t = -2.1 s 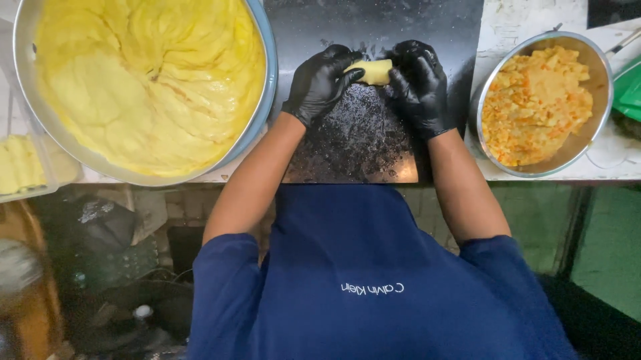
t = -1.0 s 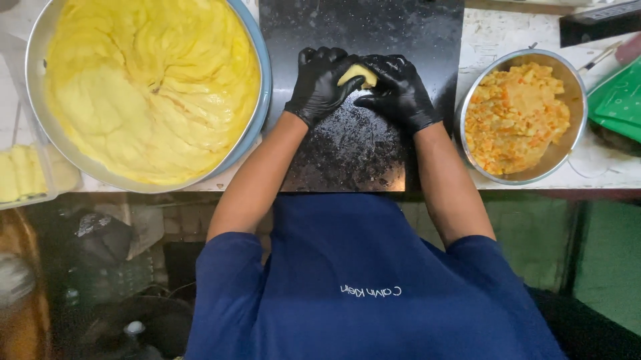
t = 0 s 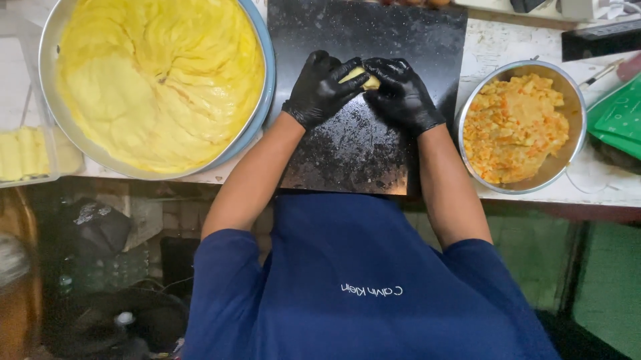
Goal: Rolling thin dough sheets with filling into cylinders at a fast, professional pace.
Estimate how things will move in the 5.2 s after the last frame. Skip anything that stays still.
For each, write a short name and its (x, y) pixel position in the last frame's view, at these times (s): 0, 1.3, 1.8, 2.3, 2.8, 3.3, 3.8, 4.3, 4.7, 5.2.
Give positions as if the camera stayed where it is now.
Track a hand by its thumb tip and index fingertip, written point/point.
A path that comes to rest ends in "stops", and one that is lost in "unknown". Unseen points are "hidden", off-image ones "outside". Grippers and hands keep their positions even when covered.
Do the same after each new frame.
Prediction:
yellow filled dough roll: (362, 78) (211, 186) outside outside outside stops
left hand: (366, 89)/(365, 77) (204, 212)/(186, 184) outside outside outside outside outside outside (1, 115)/outside (74, 68)/(82, 72)
right hand: (364, 87)/(358, 78) (214, 161)/(215, 154) outside outside outside (95, 32)/(75, 14) (154, 56)/(135, 46) (132, 54)/(109, 47) (96, 69)/(86, 54) (90, 54)/(105, 63)

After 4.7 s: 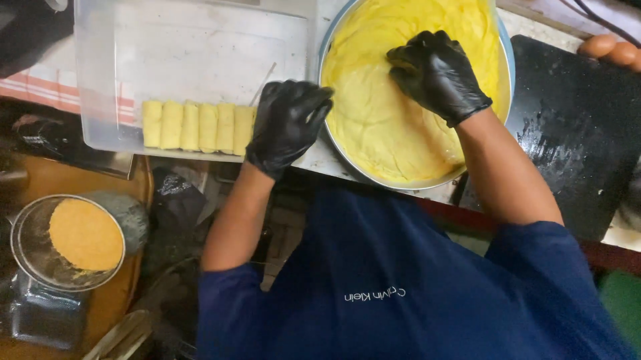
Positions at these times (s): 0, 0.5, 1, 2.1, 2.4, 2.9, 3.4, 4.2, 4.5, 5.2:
thin yellow dough wrapper: (369, 100) (369, 100) (369, 95) (366, 115) (392, 129) (546, 162) (569, 193) (556, 160) stops
left hand: (329, 101)/(333, 92) (347, 60)/(350, 65) (354, 64)/(342, 78) (336, 118)/(344, 108) (366, 155)/(366, 150) (539, 168)/(561, 155) (599, 164)/(606, 159) (558, 175)/(577, 147) (611, 213)/outside (631, 239)/outside
right hand: (395, 70)/(390, 54) (392, 54)/(395, 64) (366, 78)/(361, 54) (397, 119)/(386, 112) (430, 129)/(420, 124) (614, 173)/(636, 154) (640, 199)/(640, 197) (605, 220)/(614, 203) outside outside

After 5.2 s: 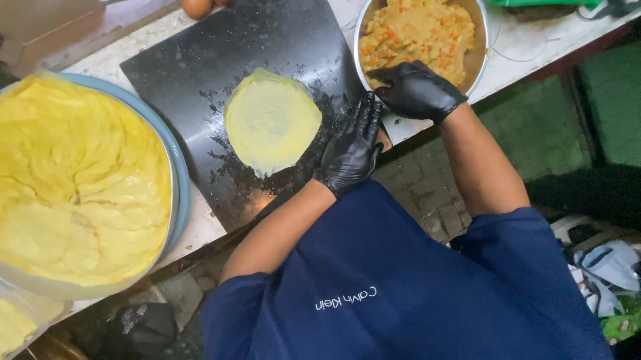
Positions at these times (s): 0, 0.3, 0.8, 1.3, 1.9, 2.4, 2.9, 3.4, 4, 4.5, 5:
portion of orange vegetable filling: hidden (388, 85) (271, 143) (273, 145) (276, 146) (274, 147) (269, 149) (283, 142) (270, 150) (270, 150) (274, 146)
left hand: (380, 141)/(378, 110) (379, 153)/(370, 109) (247, 170)/(238, 155) (269, 165)/(253, 152) (282, 158)/(269, 139) (287, 162)/(268, 138) (268, 157)/(258, 146) (287, 152)/(283, 143) (259, 168)/(247, 162) (279, 163)/(271, 167) (256, 149)/(257, 160)
right hand: (377, 89)/(370, 71) (391, 95)/(380, 71) (272, 142)/(263, 132) (284, 164)/(267, 153) (283, 157)/(276, 146) (281, 156)/(280, 148) (287, 159)/(289, 151) (296, 138)/(299, 123) (425, 72)/(425, 75) (276, 146)/(280, 140) (280, 159)/(276, 142)

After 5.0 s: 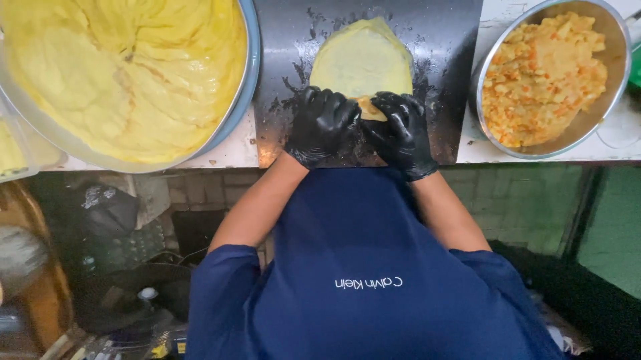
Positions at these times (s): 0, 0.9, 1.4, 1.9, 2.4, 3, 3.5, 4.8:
thin yellow dough wrapper: (362, 68) (361, 64) (362, 60) (363, 66) (361, 61) (366, 52) (359, 58) (366, 46)
left hand: (356, 99)/(346, 111) (353, 100)/(351, 92) (349, 106)/(347, 94) (321, 105)/(317, 95) (347, 109)/(347, 104) (363, 81)/(362, 65) (351, 104)/(347, 79) (355, 41)/(353, 35)
right hand: (363, 121)/(374, 102) (355, 126)/(361, 108) (367, 103)/(365, 90) (381, 107)/(384, 96) (359, 120)/(360, 99) (363, 74)/(370, 59) (367, 107)/(379, 84) (388, 47)/(387, 37)

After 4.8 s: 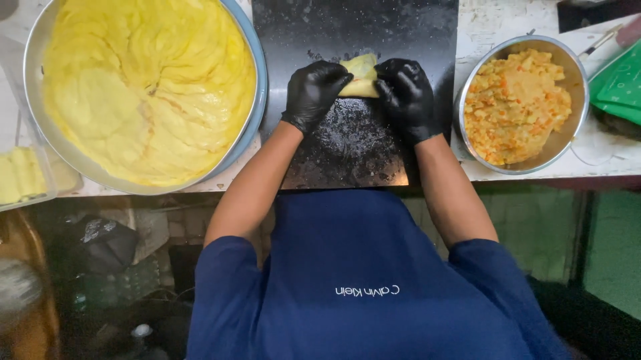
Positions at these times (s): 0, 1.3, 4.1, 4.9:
thin yellow dough wrapper: (360, 80) (360, 69) outside outside
left hand: (351, 76)/(349, 71) (347, 49)/(339, 37) outside (38, 80)/(43, 82)
right hand: (379, 79)/(378, 72) (381, 48)/(382, 41) (100, 130)/(91, 123) (46, 67)/(58, 71)

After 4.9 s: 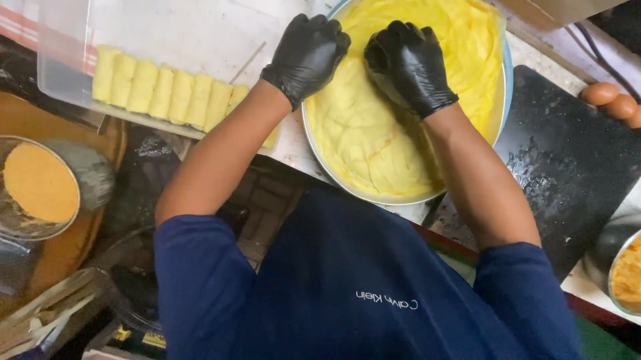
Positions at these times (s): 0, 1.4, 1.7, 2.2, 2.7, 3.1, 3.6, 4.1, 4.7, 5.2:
thin yellow dough wrapper: (356, 95) (385, 155) (519, 210) (548, 226) (535, 207) stops
portion of orange vegetable filling: hidden hidden hidden hidden hidden hidden hidden outside outside (571, 241)
left hand: (339, 47)/(337, 49) (353, 153)/(362, 141) (491, 192)/(505, 185) (587, 199)/(590, 200) (579, 181)/(579, 183) (532, 221)/(555, 204) (625, 289)/outside (624, 279)/outside (569, 245)/(592, 215) (542, 236)/(563, 227)
right hand: (377, 51)/(378, 57) (433, 171)/(428, 147) (584, 221)/(573, 201) (599, 250)/(598, 237) (609, 243)/(614, 235) (573, 264)/(596, 250) outside outside outside (577, 236)/(577, 229)

